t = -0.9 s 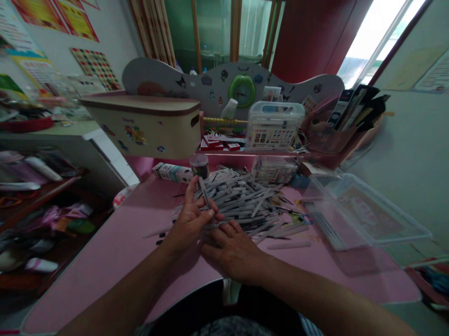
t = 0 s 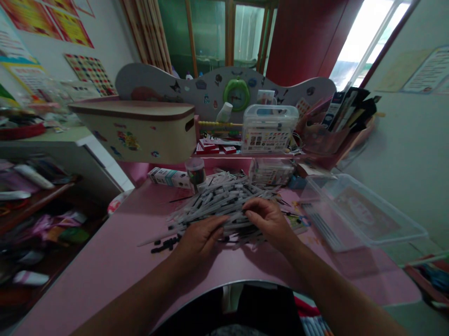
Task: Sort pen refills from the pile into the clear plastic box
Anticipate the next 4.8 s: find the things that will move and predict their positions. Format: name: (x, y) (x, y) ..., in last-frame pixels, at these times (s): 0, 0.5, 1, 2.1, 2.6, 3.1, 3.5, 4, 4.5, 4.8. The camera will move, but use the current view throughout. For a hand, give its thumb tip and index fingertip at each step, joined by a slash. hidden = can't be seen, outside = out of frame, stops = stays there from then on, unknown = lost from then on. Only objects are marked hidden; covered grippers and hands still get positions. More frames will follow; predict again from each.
translucent grey gel pen: (230, 220) (229, 221) (231, 221) (231, 221) (230, 221) (205, 212) (185, 204) (191, 204) (194, 205) (195, 205)
right hand: (245, 214)/(243, 211) (246, 214)/(242, 212) (245, 212)/(251, 226) (246, 215)/(248, 221) (244, 214)/(249, 224) (249, 209)/(247, 213) (223, 244)/(218, 241) (216, 247)/(216, 243) (219, 243)/(222, 244) (230, 234)/(227, 233)

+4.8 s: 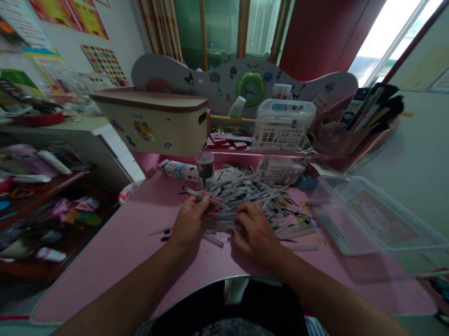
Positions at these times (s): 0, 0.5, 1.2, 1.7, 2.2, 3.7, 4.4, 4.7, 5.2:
translucent grey gel pen: (205, 198) (219, 205) (222, 209) (227, 212) (326, 158) hidden hidden hidden hidden
left hand: (212, 197)/(210, 198) (220, 201)/(215, 203) (228, 209)/(222, 208) (230, 211)/(226, 210) (232, 217)/(227, 205) (230, 213)/(225, 206) (221, 207)/(220, 202) (222, 208)/(221, 203) (239, 232)/(238, 208)
right hand: (238, 229)/(235, 228) (247, 214)/(245, 215) (243, 221)/(239, 222) (241, 223)/(235, 219) (317, 189)/(311, 188) unknown

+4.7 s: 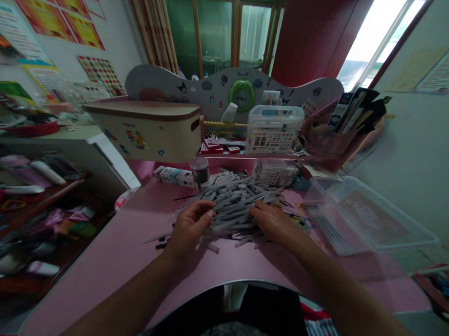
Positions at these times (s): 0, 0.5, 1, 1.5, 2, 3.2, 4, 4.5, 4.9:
translucent grey gel pen: hidden hidden hidden (212, 214) (224, 227) (211, 210) (209, 207) (215, 213) (213, 211)
left hand: (216, 212)/(215, 207) (233, 236)/(232, 212) unknown
right hand: (260, 217)/(252, 220) (266, 214)/(264, 216) (269, 206)/(264, 209) (273, 217)/(268, 219) (272, 211)/(268, 213) (276, 192)/(283, 195) (267, 196)/(273, 200) (246, 217)/(247, 216) (256, 225)/(256, 228)

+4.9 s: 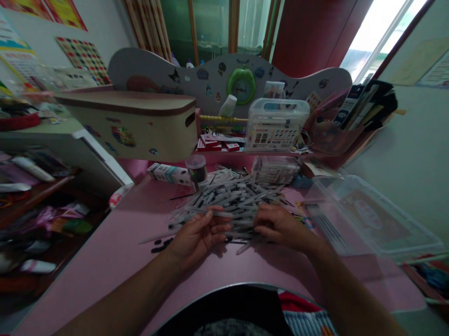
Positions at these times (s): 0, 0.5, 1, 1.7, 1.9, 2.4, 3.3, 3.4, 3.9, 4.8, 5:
translucent grey gel pen: (211, 214) (202, 208) (194, 203) (203, 210) (205, 209) (212, 214) (212, 217) (212, 217) (214, 221) stops
left hand: (215, 214)/(220, 210) (204, 207)/(211, 203) (198, 202)/(204, 199) (208, 209)/(213, 207) (208, 209)/(213, 208) (217, 215)/(219, 210) (223, 218)/(223, 212) (223, 219)/(224, 212) (227, 223)/(227, 216) stops
right hand: (256, 227)/(256, 230) (263, 221)/(258, 224) (230, 241)/(232, 245) (230, 240)/(230, 244) (230, 243)/(229, 246) (242, 215)/(242, 213) (240, 216)/(239, 217) (241, 215)/(240, 221) (244, 214)/(247, 227) (244, 219)/(244, 224) (244, 218)/(244, 226)

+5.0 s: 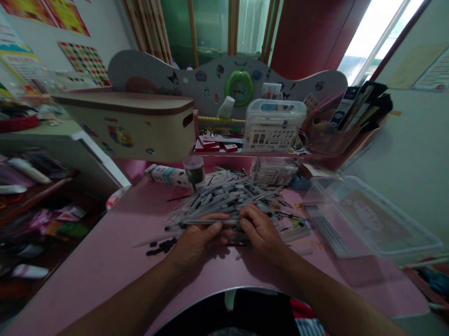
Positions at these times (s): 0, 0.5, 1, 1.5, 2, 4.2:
translucent grey gel pen: (210, 222) (208, 224) (173, 197) (177, 199) (181, 202) (235, 224)
left hand: (224, 225)/(225, 218) (222, 226)/(223, 221) (181, 196)/(185, 200) (179, 195)/(189, 201) (183, 199)/(193, 203) (232, 238)/(238, 238)

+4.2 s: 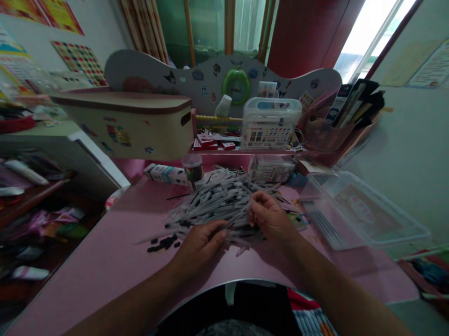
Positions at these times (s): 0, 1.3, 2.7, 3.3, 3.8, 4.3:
translucent grey gel pen: (234, 219) (234, 217) (331, 199) hidden hidden hidden
frosted empty pen barrel: (204, 246) (204, 246) (235, 266) (236, 262) (237, 257) hidden
left hand: (230, 232)/(237, 232) (229, 230)/(236, 227) (233, 264)/(233, 259) (233, 261)/(232, 260) (233, 255)/(232, 258) (231, 241)/(231, 244)
right hand: (251, 203)/(252, 203) (239, 215)/(237, 214) (352, 195)/(350, 197) unknown

